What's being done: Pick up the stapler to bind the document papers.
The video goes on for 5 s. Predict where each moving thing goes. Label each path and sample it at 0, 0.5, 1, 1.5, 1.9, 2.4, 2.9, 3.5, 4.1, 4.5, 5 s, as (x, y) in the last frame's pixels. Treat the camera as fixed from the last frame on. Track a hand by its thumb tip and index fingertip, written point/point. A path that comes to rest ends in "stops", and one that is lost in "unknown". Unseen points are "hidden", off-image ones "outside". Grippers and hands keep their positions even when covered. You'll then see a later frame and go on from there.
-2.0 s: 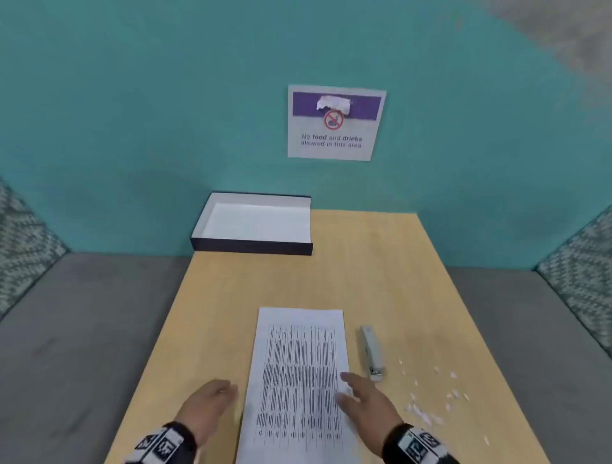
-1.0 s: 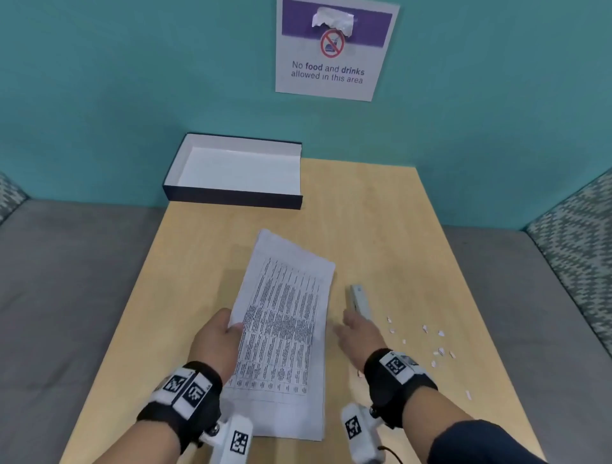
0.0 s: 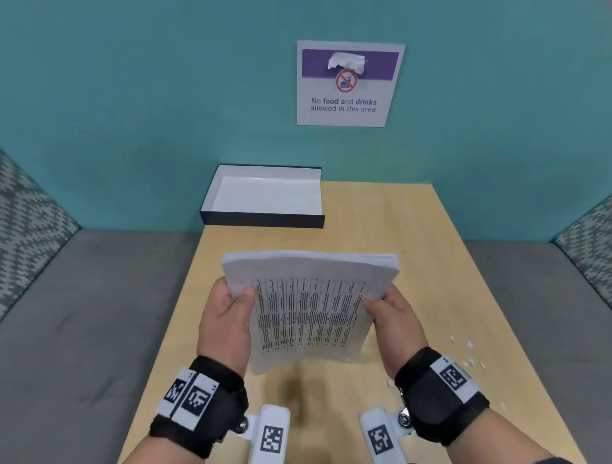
stack of printed document papers: (308, 308) (309, 301) (310, 291) (310, 287) (319, 289) (323, 296) (326, 300) (329, 307) (321, 313) (327, 312) (330, 307)
gray stapler: (387, 318) (387, 318) (383, 317) (477, 208) (347, 182) (344, 196) (354, 197) (375, 192) (373, 227) (369, 208) (362, 198)
left hand: (250, 290)/(258, 281) (253, 293)/(261, 281) (259, 294)/(261, 278) (255, 286)/(261, 278) (278, 273)/(282, 286) (280, 274)/(279, 291) (283, 274)/(280, 296) (286, 284)/(289, 289) (289, 299)/(303, 258) (293, 300)/(306, 263) (305, 298)/(319, 271)
right hand: (368, 307)/(354, 286) (396, 293)/(388, 281) (376, 312)/(390, 316) (482, 191)/(472, 188) (340, 167)/(339, 164) (332, 162)/(330, 175) (359, 165)/(348, 175) (388, 161)/(374, 168) (378, 216)/(381, 200) (377, 174)/(370, 192) (375, 165)/(363, 191)

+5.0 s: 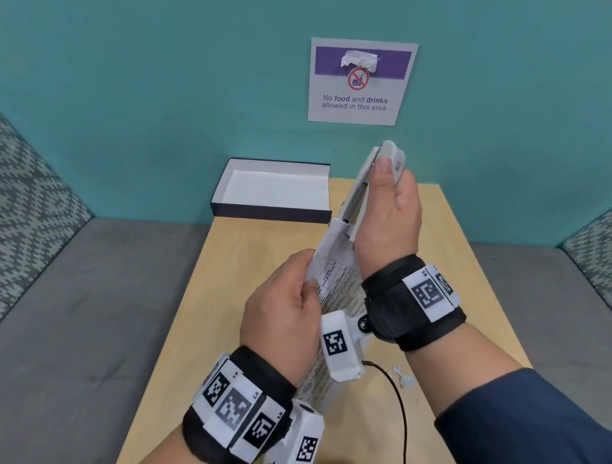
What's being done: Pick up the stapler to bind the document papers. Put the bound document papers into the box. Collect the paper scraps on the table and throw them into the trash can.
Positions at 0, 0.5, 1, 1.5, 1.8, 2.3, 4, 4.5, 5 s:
stack of printed document papers: (337, 292) (327, 290) (291, 285) (295, 236) (292, 181) hidden (278, 190) stops
gray stapler: (371, 189) (404, 183) (344, 312) stops
left hand: (313, 283)/(327, 257) (295, 273)/(307, 254) (253, 273)/(253, 270) (251, 231)/(249, 220) (208, 194)/(210, 177) unknown
right hand: (384, 159)/(372, 183) (425, 154)/(412, 164) (352, 323)/(351, 315) (349, 308)/(347, 302) (341, 290)/(324, 279) unknown

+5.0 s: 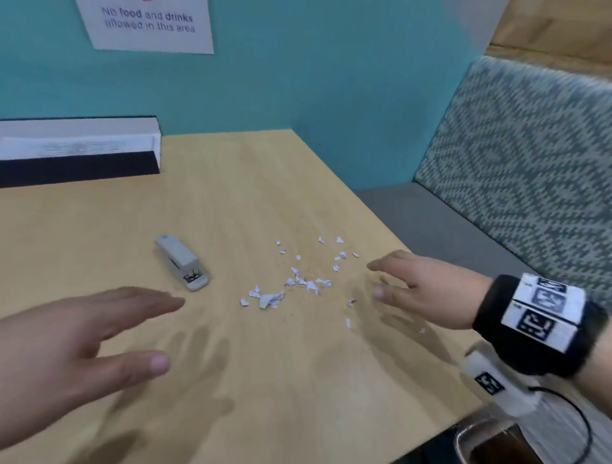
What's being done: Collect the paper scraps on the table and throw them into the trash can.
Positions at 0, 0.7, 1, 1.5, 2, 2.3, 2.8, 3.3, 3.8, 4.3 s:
small white paper scraps: (298, 281) (301, 279) (292, 285) (307, 287) (304, 294) (336, 299) (331, 297) (338, 308) (352, 314) (356, 313)

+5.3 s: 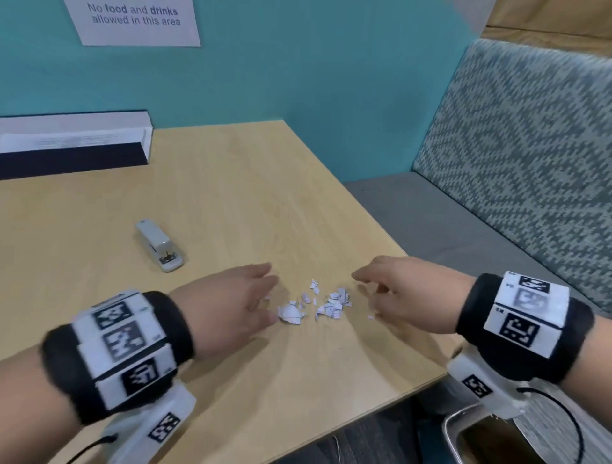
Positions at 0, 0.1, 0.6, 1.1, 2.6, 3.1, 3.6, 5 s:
small white paper scraps: (314, 304) (314, 304) (307, 306) (318, 305) hidden (496, 454) (496, 454) hidden
left hand: (279, 306)/(277, 284) (259, 316)/(256, 283) (252, 349)/(246, 280) (253, 347)/(247, 279) unknown
right hand: (371, 294)/(353, 281) (352, 319)/(349, 307) (343, 288)/(337, 293) (359, 285)/(357, 286) unknown

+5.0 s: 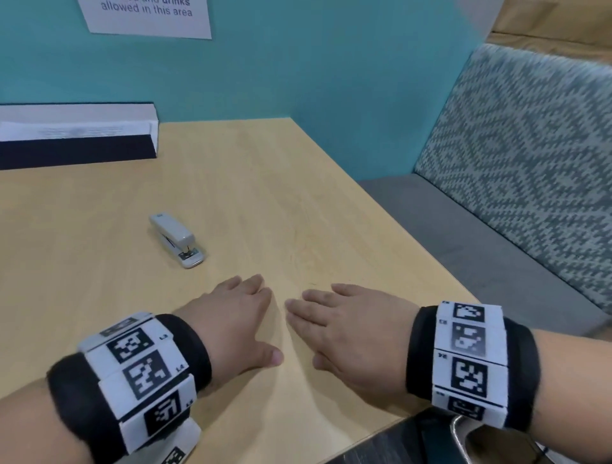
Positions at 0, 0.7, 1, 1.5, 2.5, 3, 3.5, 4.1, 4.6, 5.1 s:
small white paper scraps: hidden (328, 307) (326, 308) (354, 292) (365, 280) (393, 287) hidden hidden (362, 305) (362, 305)
left hand: (285, 351)/(270, 290) (283, 351)/(270, 286) (283, 352)/(270, 291) (283, 350)/(269, 287) (297, 360)/(275, 278) (283, 362)/(265, 286) unknown
right hand: (309, 353)/(283, 306) (322, 319)/(316, 304) (326, 301)/(325, 308) (345, 273)/(346, 276) (400, 282)/(409, 281) (439, 284)/(449, 282) unknown

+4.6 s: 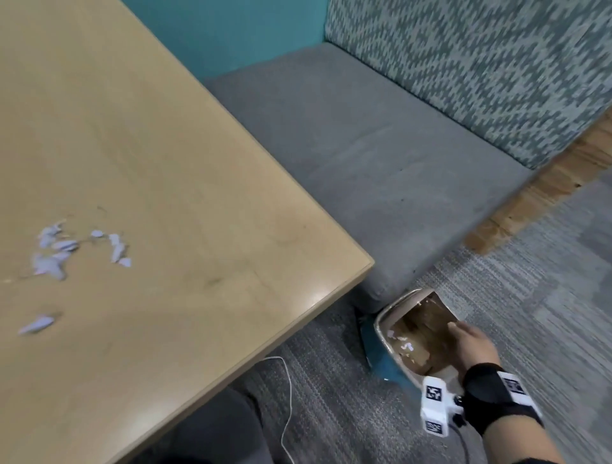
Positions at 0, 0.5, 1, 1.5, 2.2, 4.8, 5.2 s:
small white paper scraps: (67, 256) (67, 256) (67, 256) (67, 256) (52, 285) hidden (411, 345)

